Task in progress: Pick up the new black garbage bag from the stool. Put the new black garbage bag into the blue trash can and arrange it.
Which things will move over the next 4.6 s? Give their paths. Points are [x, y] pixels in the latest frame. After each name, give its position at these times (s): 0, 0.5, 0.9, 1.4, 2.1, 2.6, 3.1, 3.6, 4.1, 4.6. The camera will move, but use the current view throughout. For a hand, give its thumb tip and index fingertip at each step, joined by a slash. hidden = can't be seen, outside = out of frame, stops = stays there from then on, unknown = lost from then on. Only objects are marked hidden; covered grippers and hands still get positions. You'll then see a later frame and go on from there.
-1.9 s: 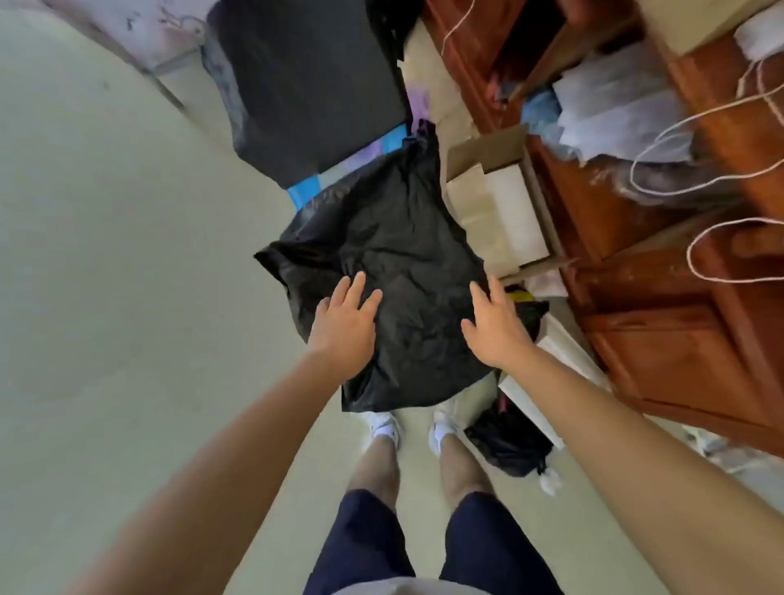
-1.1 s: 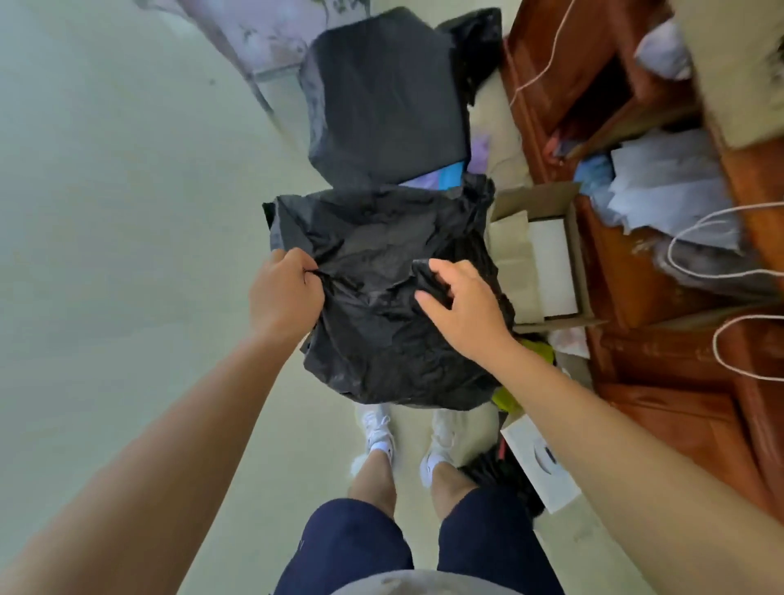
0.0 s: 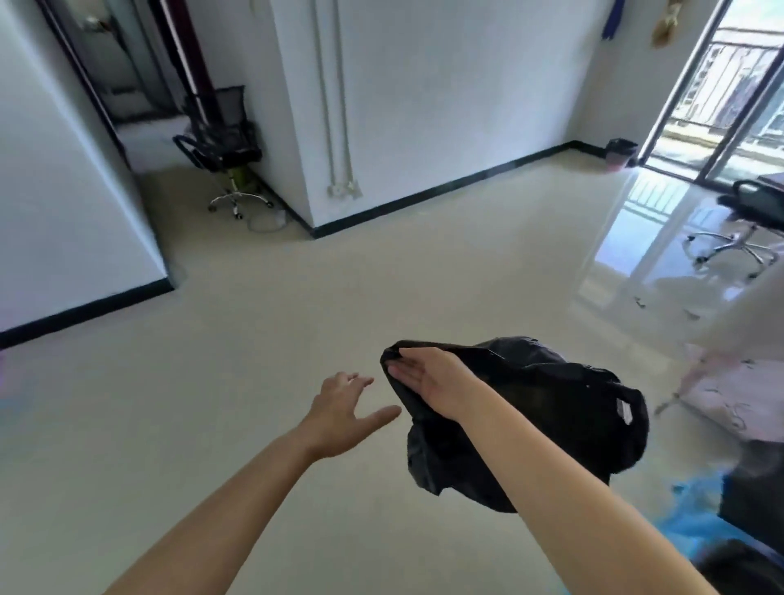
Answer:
new black garbage bag: [527, 417] [207, 384] outside outside outside outside outside outside outside outside
left hand: [399, 406]/[373, 376] [104, 399]/[115, 398] outside outside outside outside outside outside outside outside
right hand: [401, 354]/[394, 355] [149, 322]/[143, 329] [29, 350]/outside outside outside outside outside outside outside outside

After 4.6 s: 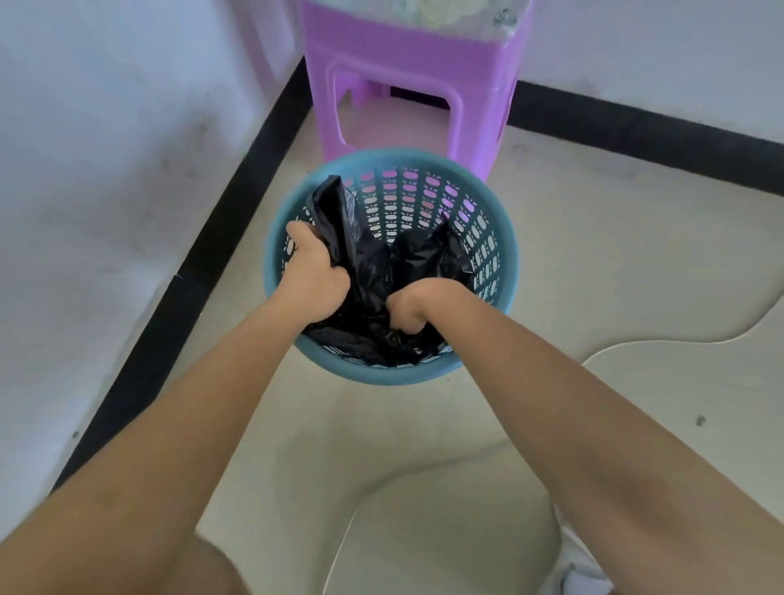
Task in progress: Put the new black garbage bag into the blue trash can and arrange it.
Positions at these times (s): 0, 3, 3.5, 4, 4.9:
new black garbage bag: [382, 276] [389, 283] [379, 268] [385, 235] [346, 233]
left hand: [335, 269]/[319, 245] [302, 206]/[315, 241] [289, 263]/[285, 249] [289, 245]/[282, 224] [271, 326]/[295, 337]

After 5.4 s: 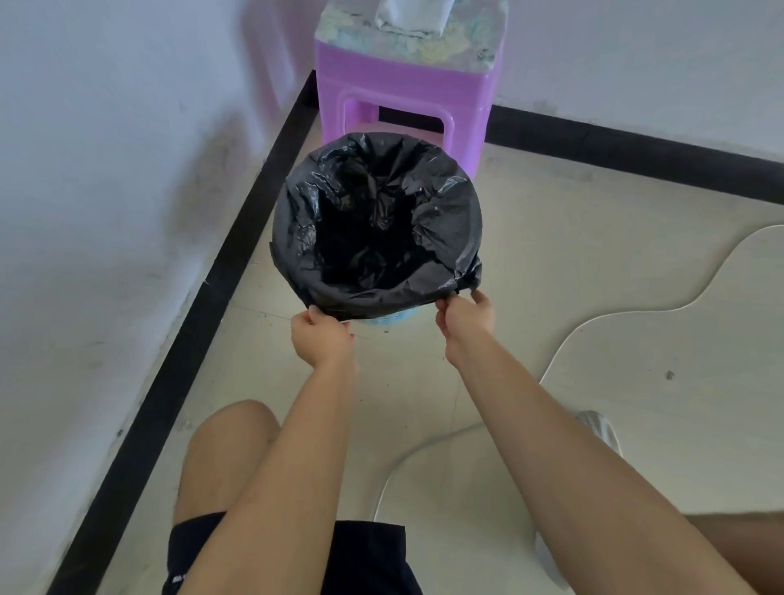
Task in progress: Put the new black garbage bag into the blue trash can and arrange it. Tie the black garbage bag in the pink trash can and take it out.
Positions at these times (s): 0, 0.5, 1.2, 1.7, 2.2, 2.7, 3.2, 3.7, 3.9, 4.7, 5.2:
new black garbage bag: [376, 227] [370, 224] [385, 230] [392, 234] [402, 213] outside outside outside hidden hidden hidden
left hand: [312, 311]/[325, 313] [317, 259]/[296, 203] [341, 282]/[292, 231] [307, 284]/[261, 220] [311, 250]/[273, 207] [308, 120]/[262, 75] unknown
right hand: [446, 297]/[466, 288] [449, 223]/[448, 194] [426, 273]/[426, 253] [465, 270]/[459, 248] [451, 223]/[495, 196] [484, 119]/[501, 29] unknown

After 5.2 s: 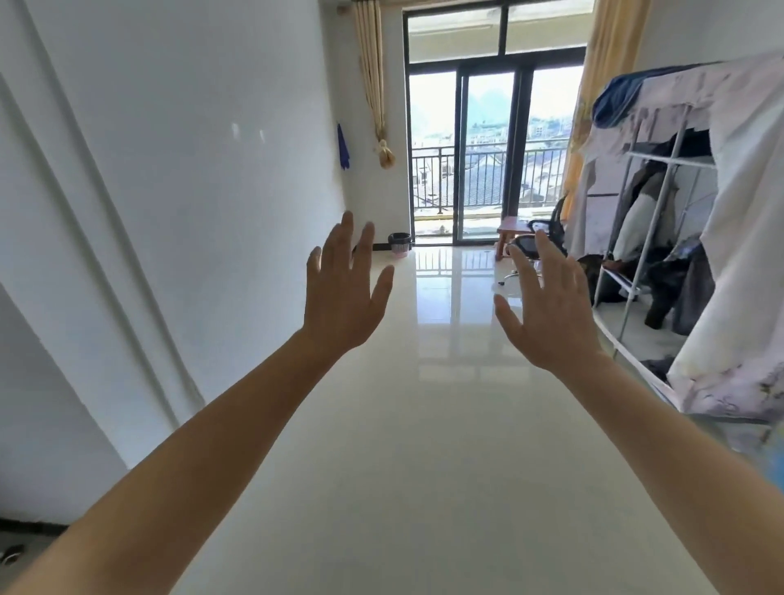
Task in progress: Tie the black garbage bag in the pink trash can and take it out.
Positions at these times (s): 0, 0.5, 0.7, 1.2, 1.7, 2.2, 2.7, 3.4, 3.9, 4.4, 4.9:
left hand: [385, 269]/[367, 228] [386, 207]/[375, 188] [374, 203]/[365, 188] [403, 173]/[396, 164] [392, 167]/[386, 159] [398, 159]/[394, 154] [394, 159]/[389, 155] [395, 166]/[392, 164] [392, 176]/[389, 175] [392, 221]/[388, 222] [385, 241]/[387, 246]
right hand: [502, 294]/[520, 249] [440, 215]/[448, 192] [416, 211]/[421, 191] [432, 181]/[437, 167] [420, 174]/[424, 163] [418, 167]/[422, 158] [412, 164]/[416, 158] [408, 171]/[411, 166] [405, 182]/[408, 178] [405, 222]/[411, 221] [413, 236]/[412, 244]

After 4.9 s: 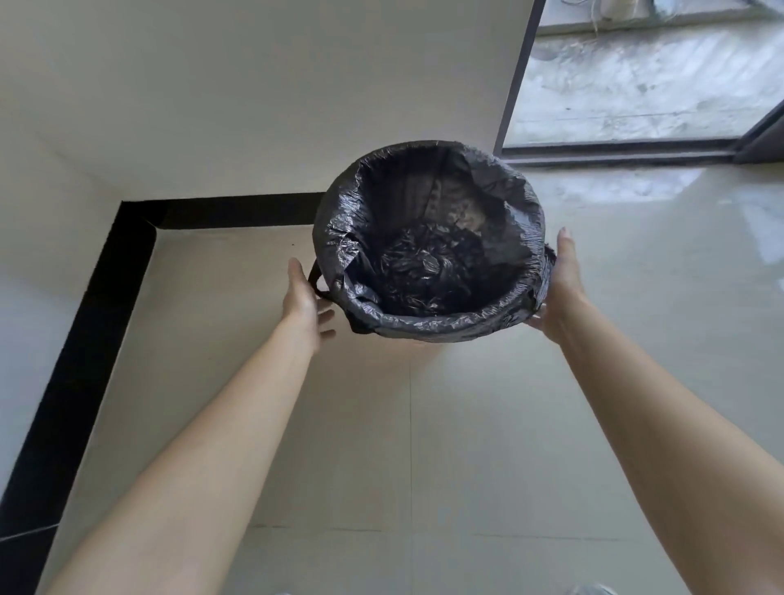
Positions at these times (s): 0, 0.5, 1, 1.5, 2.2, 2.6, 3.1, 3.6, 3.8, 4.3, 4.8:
used black garbage bag: [429, 242] [420, 236] [451, 207] [450, 118] [402, 293] [400, 305] [405, 304] [399, 307] [390, 322] [392, 299] [393, 314]
pink perforated trash can: [426, 276] [426, 276] [457, 310] [444, 300] [379, 329] stops
left hand: [300, 261]/[327, 288] [344, 157]/[342, 175] [374, 49]/[369, 49] outside [371, 148]/[327, 147] [308, 158]/[318, 190] [326, 190]/[315, 190] [364, 180]/[365, 171] [391, 201]/[391, 189] [282, 161]/[308, 170] [325, 192]/[352, 198]
right hand: [564, 223]/[525, 261] [508, 240]/[503, 217] [550, 83]/[538, 98] outside [487, 129]/[485, 167] [555, 102]/[554, 141] [509, 197]/[561, 229] [447, 196]/[451, 218] [399, 236]/[411, 254] [476, 191]/[458, 238] [432, 220]/[445, 254]

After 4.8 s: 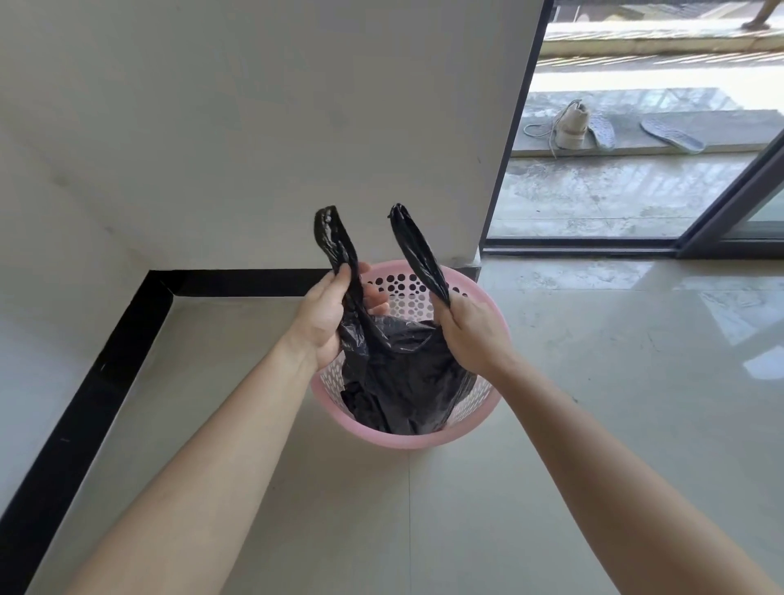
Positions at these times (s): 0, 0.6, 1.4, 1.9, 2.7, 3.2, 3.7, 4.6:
left hand: [350, 268]/[371, 273] [380, 293]/[359, 313] [379, 287]/[372, 319] [380, 276]/[377, 310] [364, 281]/[374, 280] [335, 275]/[346, 273] [359, 280]/[371, 277] [276, 320]/[285, 303]
right hand: [436, 292]/[446, 321] [397, 337]/[419, 344] [423, 309]/[403, 302] [417, 262]/[413, 285] [394, 310]/[389, 288] [397, 343]/[397, 359] [416, 323]/[409, 316] [552, 299]/[556, 302]

